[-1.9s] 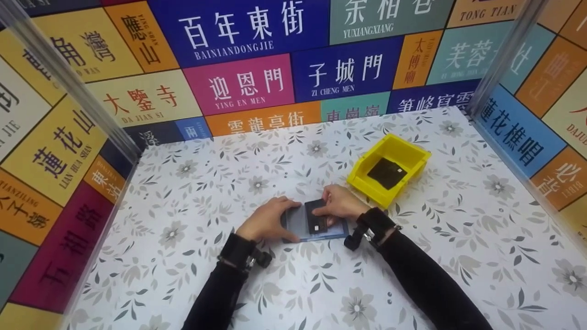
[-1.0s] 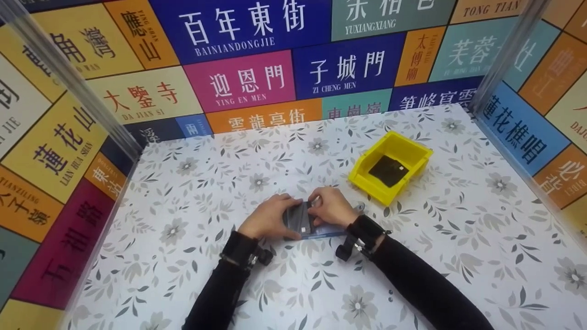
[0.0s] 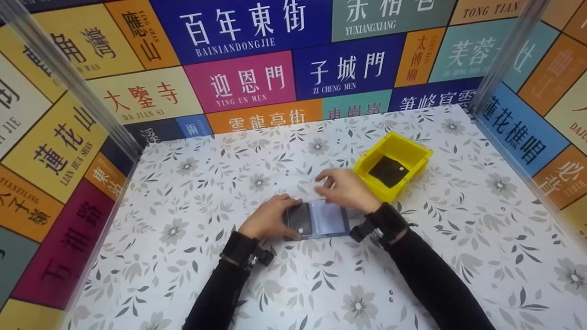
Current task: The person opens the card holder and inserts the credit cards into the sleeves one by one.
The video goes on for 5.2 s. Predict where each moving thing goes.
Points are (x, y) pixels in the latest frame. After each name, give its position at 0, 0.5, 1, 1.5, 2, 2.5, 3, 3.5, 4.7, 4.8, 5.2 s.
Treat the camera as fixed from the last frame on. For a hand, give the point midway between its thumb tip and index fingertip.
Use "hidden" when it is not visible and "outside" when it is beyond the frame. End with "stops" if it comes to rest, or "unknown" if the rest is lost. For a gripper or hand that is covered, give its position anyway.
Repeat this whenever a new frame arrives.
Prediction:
black credit card: (390, 171) (390, 171) (380, 170) (400, 139) (412, 126) (410, 127) (381, 138) (329, 165) (299, 192) (300, 194) (304, 203)
left hand: (307, 215) (307, 215) (307, 215) (307, 215) (307, 215) (307, 215) (307, 215) (309, 188) (299, 187) (300, 189) (303, 198)
right hand: (326, 177) (393, 156) (392, 174) (401, 129) (413, 116) (420, 114) (392, 131) (342, 160) (341, 211) stops

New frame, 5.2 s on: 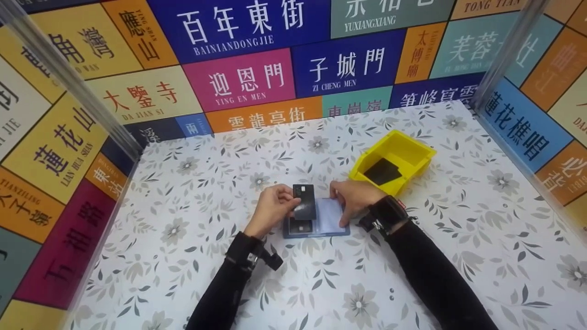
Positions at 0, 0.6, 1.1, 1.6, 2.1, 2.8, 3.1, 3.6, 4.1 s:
black credit card: (304, 202) (309, 212) (319, 213) (325, 214) (328, 214) (330, 214) (329, 215) (329, 215) (323, 215)
left hand: (303, 196) (309, 206) (318, 207) (325, 205) (331, 217) (329, 213) (321, 213) (313, 215) (314, 215)

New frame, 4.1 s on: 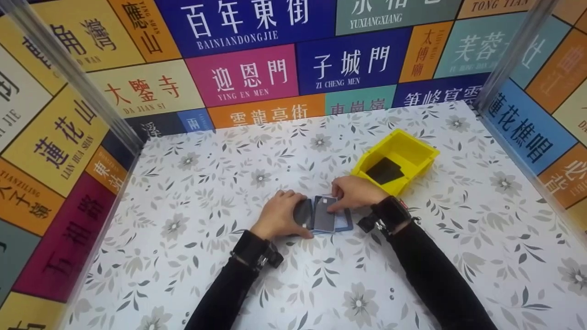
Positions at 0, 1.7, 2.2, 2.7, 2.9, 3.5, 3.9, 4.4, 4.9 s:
black credit card: (385, 170) (385, 170) (378, 170) (379, 170) (380, 170) (382, 172) (382, 167) (386, 160) (390, 154)

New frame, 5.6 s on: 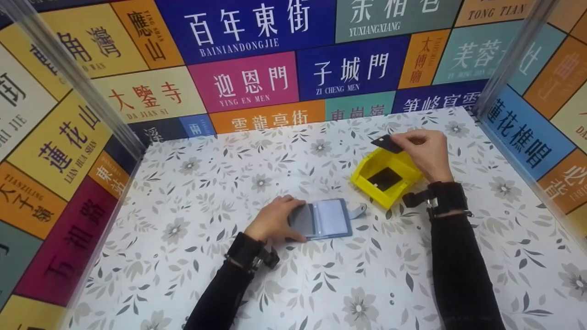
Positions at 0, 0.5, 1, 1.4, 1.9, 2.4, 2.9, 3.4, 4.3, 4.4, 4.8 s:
black credit card: (389, 143) (397, 141) (398, 145) (392, 143) (385, 146) (358, 167) (322, 202) (320, 209) (314, 217) (313, 217) (306, 218)
right hand: (399, 131) (403, 126) (402, 129) (404, 128) (395, 141) (363, 157) (328, 190) (326, 199) (317, 208) stops

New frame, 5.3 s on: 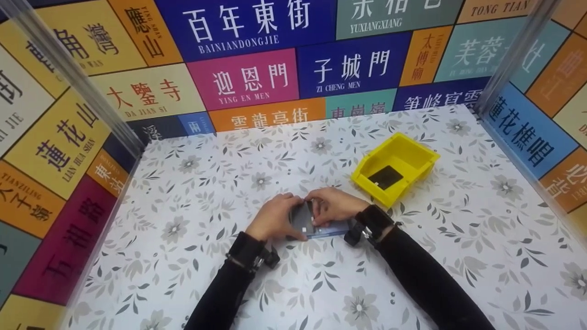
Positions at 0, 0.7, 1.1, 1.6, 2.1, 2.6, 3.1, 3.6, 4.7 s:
black credit card: (385, 178) (385, 178) (385, 178) (385, 178) (382, 179) (384, 173) (389, 162) (386, 145) (311, 185)
left hand: (311, 216) (310, 216) (310, 216) (310, 216) (310, 216) (310, 216) (310, 216) (310, 216) (316, 187)
right hand: (315, 210) (314, 205) (367, 142) (390, 163) (391, 180) (389, 171) (390, 150) (390, 131) (313, 168)

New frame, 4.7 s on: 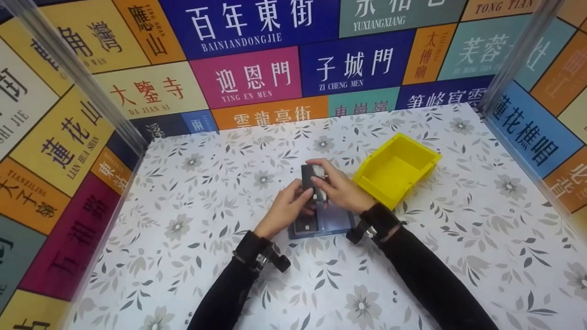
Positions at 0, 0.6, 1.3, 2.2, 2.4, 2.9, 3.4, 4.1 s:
black credit card: (314, 183) (296, 180) (296, 184) (313, 210) (315, 213) (319, 214) (326, 213) (335, 213)
left hand: (318, 185) (304, 177) (298, 171) (319, 195) (321, 197) (323, 199) (325, 199) (336, 215)
right hand: (315, 167) (338, 197) (343, 205) stops

